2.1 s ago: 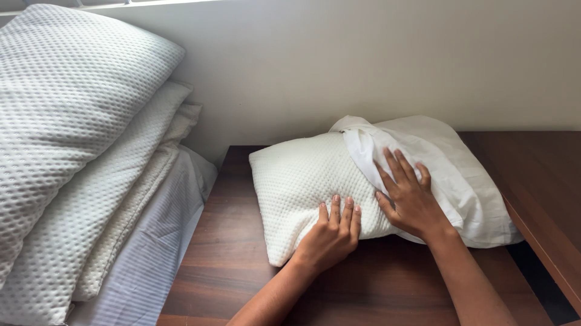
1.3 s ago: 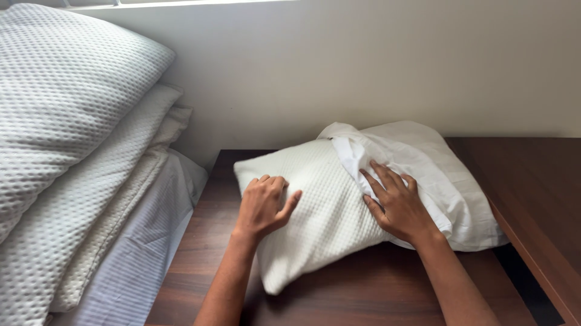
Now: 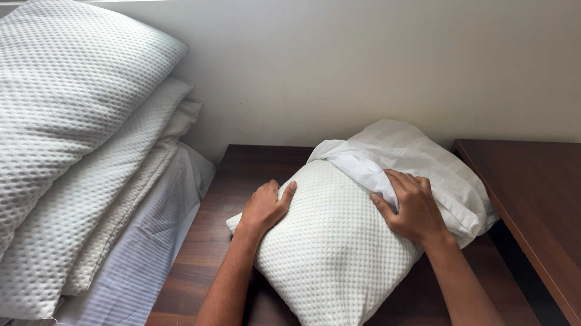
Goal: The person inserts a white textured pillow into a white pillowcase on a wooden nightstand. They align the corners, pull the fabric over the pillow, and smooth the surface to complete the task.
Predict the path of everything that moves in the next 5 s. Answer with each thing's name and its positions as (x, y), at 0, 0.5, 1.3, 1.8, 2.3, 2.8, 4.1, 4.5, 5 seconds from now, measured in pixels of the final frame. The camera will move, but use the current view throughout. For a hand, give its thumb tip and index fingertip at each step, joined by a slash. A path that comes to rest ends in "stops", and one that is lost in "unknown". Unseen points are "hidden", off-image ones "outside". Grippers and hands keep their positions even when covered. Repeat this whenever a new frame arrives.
white textured pillow: (338, 231) (339, 238) (339, 236) (344, 237) (342, 238) (340, 232) (347, 233) (339, 224) (337, 208)
white pillowcase: (419, 177) (410, 178) (419, 176) (432, 183) (435, 185) (437, 189) (445, 184) (443, 191) (442, 189)
left hand: (295, 182)/(279, 198) (304, 199)/(284, 205) (310, 201)/(287, 210) (312, 199)/(286, 210) (312, 200)/(282, 211) (312, 199)/(288, 207) (312, 190)/(293, 189) (348, 238)/(316, 194) (314, 239)/(314, 173)
right hand: (373, 199)/(385, 173) (309, 195)/(298, 183) (325, 165)/(330, 168) (347, 162)/(347, 164) (341, 171)/(345, 163) (359, 144)/(360, 148) (357, 218)/(366, 164) (343, 197)/(368, 158) (359, 188)/(375, 161)

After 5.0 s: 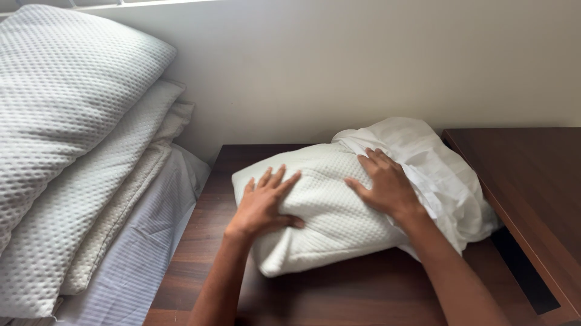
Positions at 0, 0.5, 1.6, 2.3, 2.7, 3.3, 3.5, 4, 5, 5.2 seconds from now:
white textured pillow: (325, 204) (313, 189) (298, 173) (292, 172) (293, 171) (298, 171) (298, 169) (301, 174) (307, 210) (308, 215)
white pillowcase: (427, 179) (423, 195) (407, 197) (399, 185) (399, 184) (412, 178) (411, 177) (412, 181) (425, 192) (426, 194)
left hand: (303, 235)/(301, 171) (316, 218)/(327, 187) (304, 206)/(313, 175) (315, 205)/(320, 182) (309, 197)/(317, 175) (308, 198)/(320, 177) (321, 208)/(332, 182) (323, 207)/(333, 186) (363, 230)/(356, 227) (342, 184)/(345, 179)
right hand: (346, 184)/(361, 156) (341, 193)/(356, 158) (343, 236)/(340, 175) (339, 210)/(321, 182) (350, 209)/(328, 174) (386, 208)/(364, 166) (372, 215)/(355, 168) (363, 214)/(357, 177) (352, 183)/(353, 161) (354, 184)/(355, 163)

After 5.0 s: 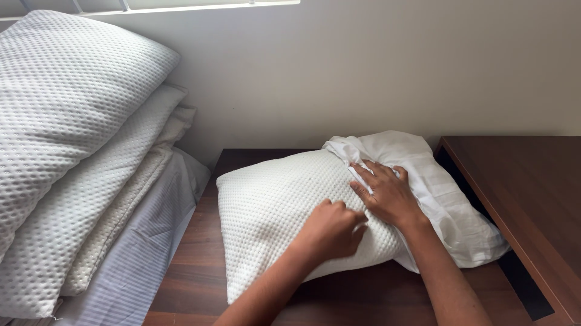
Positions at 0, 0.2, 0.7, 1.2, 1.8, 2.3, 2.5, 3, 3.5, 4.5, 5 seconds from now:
white textured pillow: (309, 210) (309, 216) (311, 223) (313, 237) (310, 242) (311, 242) (313, 239) (317, 238) (318, 239) (310, 220) (305, 196)
white pillowcase: (424, 195) (425, 197) (427, 198) (436, 224) (440, 236) (440, 237) (445, 234) (455, 234) (450, 231) (435, 229) (424, 221)
left hand: (363, 230)/(356, 227) (343, 186)/(346, 181) (330, 181)/(307, 169) (320, 186)/(311, 192) (319, 202)/(315, 197) (326, 184)/(308, 195) (327, 184)/(308, 198) (328, 183)/(308, 196) (328, 180)/(323, 179) (345, 242)/(336, 172) (352, 254)/(358, 187)
right hand: (353, 185)/(354, 164) (354, 186)/(356, 166) (354, 192)/(360, 176) (338, 166)/(358, 172) (338, 177)/(356, 173) (356, 167)/(370, 157) (378, 163)/(384, 157) (393, 171)/(385, 160) (385, 206)/(369, 179) (368, 207)/(379, 175) (363, 247)/(368, 181)

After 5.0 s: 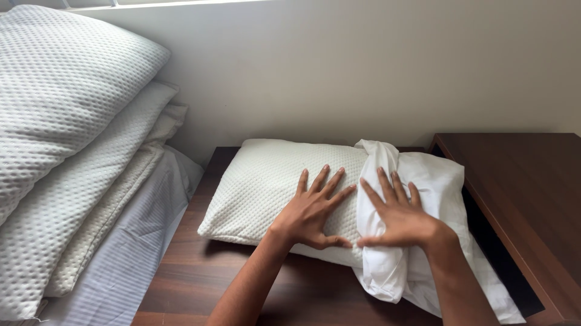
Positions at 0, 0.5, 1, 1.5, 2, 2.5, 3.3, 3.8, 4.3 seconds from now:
white textured pillow: (300, 195) (299, 195) (293, 180) (294, 178) (292, 171) (293, 171) (299, 174) stops
white pillowcase: (419, 219) (417, 209) (400, 181) (400, 181) (395, 173) (393, 171) (392, 163) (393, 160) (397, 153)
left hand: (348, 253)/(353, 185) (347, 254)/(349, 183) (320, 214)/(337, 171) (335, 201)/(343, 173) (317, 186)/(327, 165) (345, 208)/(358, 182) (335, 194)/(345, 181) (352, 209)/(370, 185) (362, 210)/(378, 182)
right hand: (359, 245)/(364, 179) (374, 251)/(354, 181) (365, 211)/(347, 173) (364, 216)/(347, 170) (385, 211)/(403, 162) (373, 218)/(429, 179) (415, 202)/(442, 165) (413, 214)/(418, 199) (414, 194)/(413, 181)

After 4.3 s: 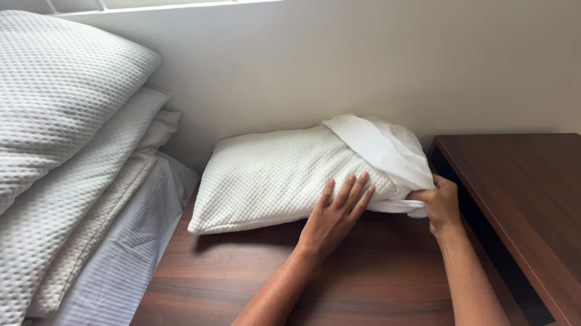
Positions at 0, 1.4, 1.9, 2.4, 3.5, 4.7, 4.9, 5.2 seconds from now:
white textured pillow: (292, 177) (291, 181) (286, 207) (286, 210) (278, 220) (273, 225) stops
white pillowcase: (390, 156) (381, 162) (391, 178) (404, 188) (408, 205) (421, 221) stops
left hand: (356, 216)/(372, 187) (345, 206)/(351, 187) (359, 241)/(364, 224) (360, 240)/(360, 222) (328, 190)/(318, 156) (326, 198)/(313, 193) stops
right hand: (409, 197)/(408, 184) (394, 192)/(386, 161) (384, 188)/(384, 159) (361, 187)/(376, 162) (368, 183)/(341, 158) (360, 160)/(368, 157) (361, 164)/(365, 156) (331, 168)/(358, 167)

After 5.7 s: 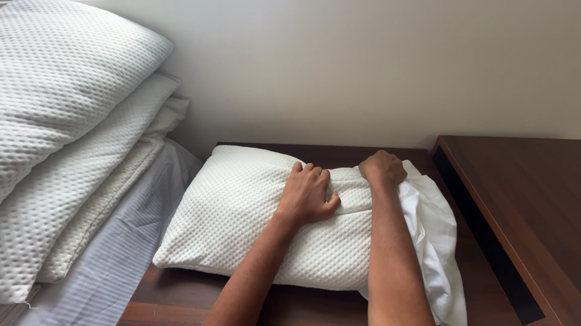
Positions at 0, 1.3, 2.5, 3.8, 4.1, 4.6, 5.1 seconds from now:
white textured pillow: (277, 219) (282, 221) (290, 219) (293, 181) (293, 177) (293, 171) (295, 168)
white pillowcase: (427, 231) (434, 231) (431, 222) (409, 184) (407, 181) (409, 180) (408, 169)
left hand: (333, 195)/(319, 191) (334, 193)/(318, 192) (335, 191)/(331, 187) (342, 219)/(356, 179) (339, 199)/(349, 174) (325, 190)/(332, 175) (357, 214)/(374, 181)
right hand: (369, 170)/(374, 171) (373, 157)/(372, 159) (359, 242)/(357, 173) (362, 238)/(359, 172) (373, 216)/(355, 170) (365, 221)/(387, 166) (361, 209)/(413, 161)

